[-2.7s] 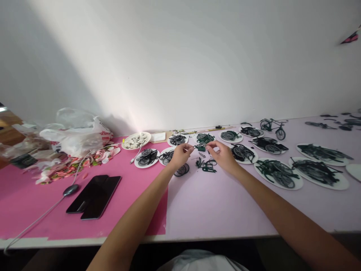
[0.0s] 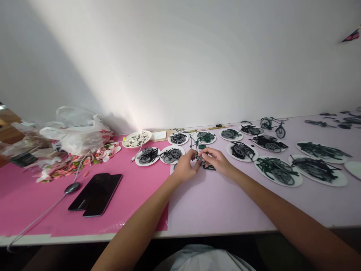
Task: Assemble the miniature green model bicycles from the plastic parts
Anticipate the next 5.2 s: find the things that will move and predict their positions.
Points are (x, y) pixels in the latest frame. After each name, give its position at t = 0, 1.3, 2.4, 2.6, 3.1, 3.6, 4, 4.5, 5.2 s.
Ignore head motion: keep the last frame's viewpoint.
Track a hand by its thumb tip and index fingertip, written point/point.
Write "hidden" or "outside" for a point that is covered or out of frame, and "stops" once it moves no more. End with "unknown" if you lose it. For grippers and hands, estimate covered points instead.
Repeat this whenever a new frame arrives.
green miniature bicycle frame: (196, 147) (198, 148) (198, 152) stops
left hand: (199, 162)/(199, 157) (198, 156)/(198, 159) (191, 151)/(200, 159) (191, 151)/(199, 159) (187, 149)/(198, 161) (189, 150)/(200, 160) (204, 156)/(197, 155) (196, 155)/(198, 153) (199, 156)/(202, 156)
right hand: (201, 154)/(199, 157) (200, 156)/(200, 162) (199, 156)/(202, 162) (200, 156)/(202, 163) (201, 157)/(206, 159) (204, 151)/(202, 147) (208, 147)/(210, 147) (198, 162)/(200, 145) (200, 160)/(198, 147)

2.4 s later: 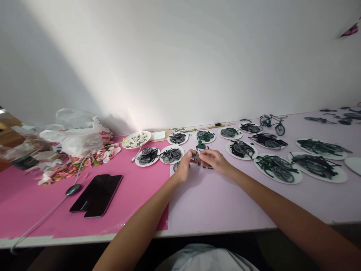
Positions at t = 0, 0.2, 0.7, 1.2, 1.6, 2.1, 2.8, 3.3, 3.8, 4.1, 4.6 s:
left hand: (190, 151)/(199, 158) (190, 151)/(199, 158) (186, 149)/(198, 160) (188, 149)/(199, 159) (203, 155)/(196, 154) (196, 155)/(198, 152) (198, 156)/(201, 155) (197, 157)/(200, 156) (196, 153)/(196, 152) (194, 155)/(193, 148) (190, 152)/(193, 152)
right hand: (199, 155)/(201, 162) (199, 155)/(201, 162) (200, 156)/(205, 158) (204, 150)/(201, 146) (207, 146)/(209, 146) (198, 161)/(199, 145) (200, 159)/(197, 146) (199, 160)/(197, 147) (200, 155)/(200, 155) stops

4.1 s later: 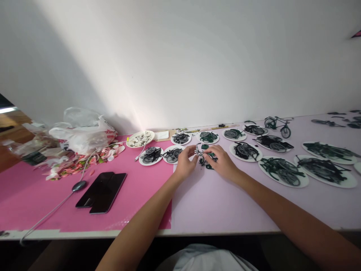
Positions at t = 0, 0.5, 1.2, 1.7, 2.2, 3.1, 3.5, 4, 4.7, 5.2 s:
green miniature bicycle frame: (200, 151) (200, 151) (202, 151) (201, 153) (202, 156) stops
left hand: (198, 155)/(197, 148) (193, 152)/(196, 153) (201, 150)/(198, 152) (200, 154)/(200, 157) (200, 157)/(193, 166) (202, 157)/(194, 164) (200, 159)/(194, 165) (198, 152)/(192, 163) (189, 150)/(193, 165) (188, 151)/(203, 160)
right hand: (205, 155)/(204, 156) (205, 154)/(205, 155) (206, 153)/(204, 154) (204, 156)/(203, 157) (204, 158)/(205, 160) (204, 155)/(206, 155) (204, 156)/(206, 156) (204, 156)/(206, 156) (199, 173)/(196, 151) (200, 167)/(199, 151)

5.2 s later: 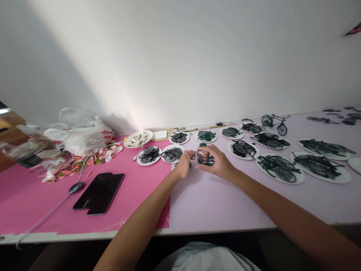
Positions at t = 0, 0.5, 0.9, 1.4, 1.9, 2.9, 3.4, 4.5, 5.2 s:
left hand: (186, 150)/(201, 158) (199, 155)/(199, 149) (197, 155)/(198, 151) (196, 154)/(199, 152) (197, 155)/(200, 153) (197, 153)/(199, 151) (197, 154)/(198, 149) (200, 155)/(201, 151) (200, 155)/(201, 155)
right hand: (198, 166)/(197, 150) (200, 160)/(200, 145) (199, 161)/(200, 146) (200, 160)/(199, 147) (201, 159)/(198, 146) (200, 159)/(199, 142) (200, 159)/(200, 144) (203, 153)/(204, 143) (203, 153)/(202, 143)

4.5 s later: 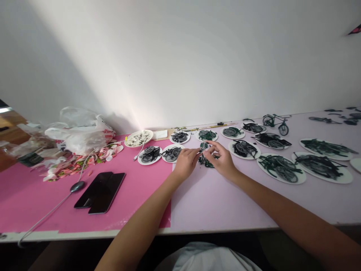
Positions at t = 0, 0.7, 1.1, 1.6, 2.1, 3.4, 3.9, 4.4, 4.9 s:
green miniature bicycle frame: (202, 151) (202, 152) (200, 154) (200, 154) (200, 152) (200, 150) (200, 146) (196, 143) (196, 145)
left hand: (200, 155)/(202, 150) (200, 155)/(202, 154) (197, 154)/(200, 151) (196, 154)/(200, 152) (195, 155)/(199, 145) (196, 154)/(197, 145) (200, 149)/(192, 149) (195, 147)/(189, 149) (194, 147)/(189, 149)
right hand: (204, 152)/(205, 143) (204, 152)/(203, 142) (201, 160)/(200, 145) (200, 160)/(200, 147) (200, 161)/(200, 144) (203, 152)/(204, 143) (210, 146)/(212, 137) (217, 154)/(209, 150) (200, 165)/(197, 163)

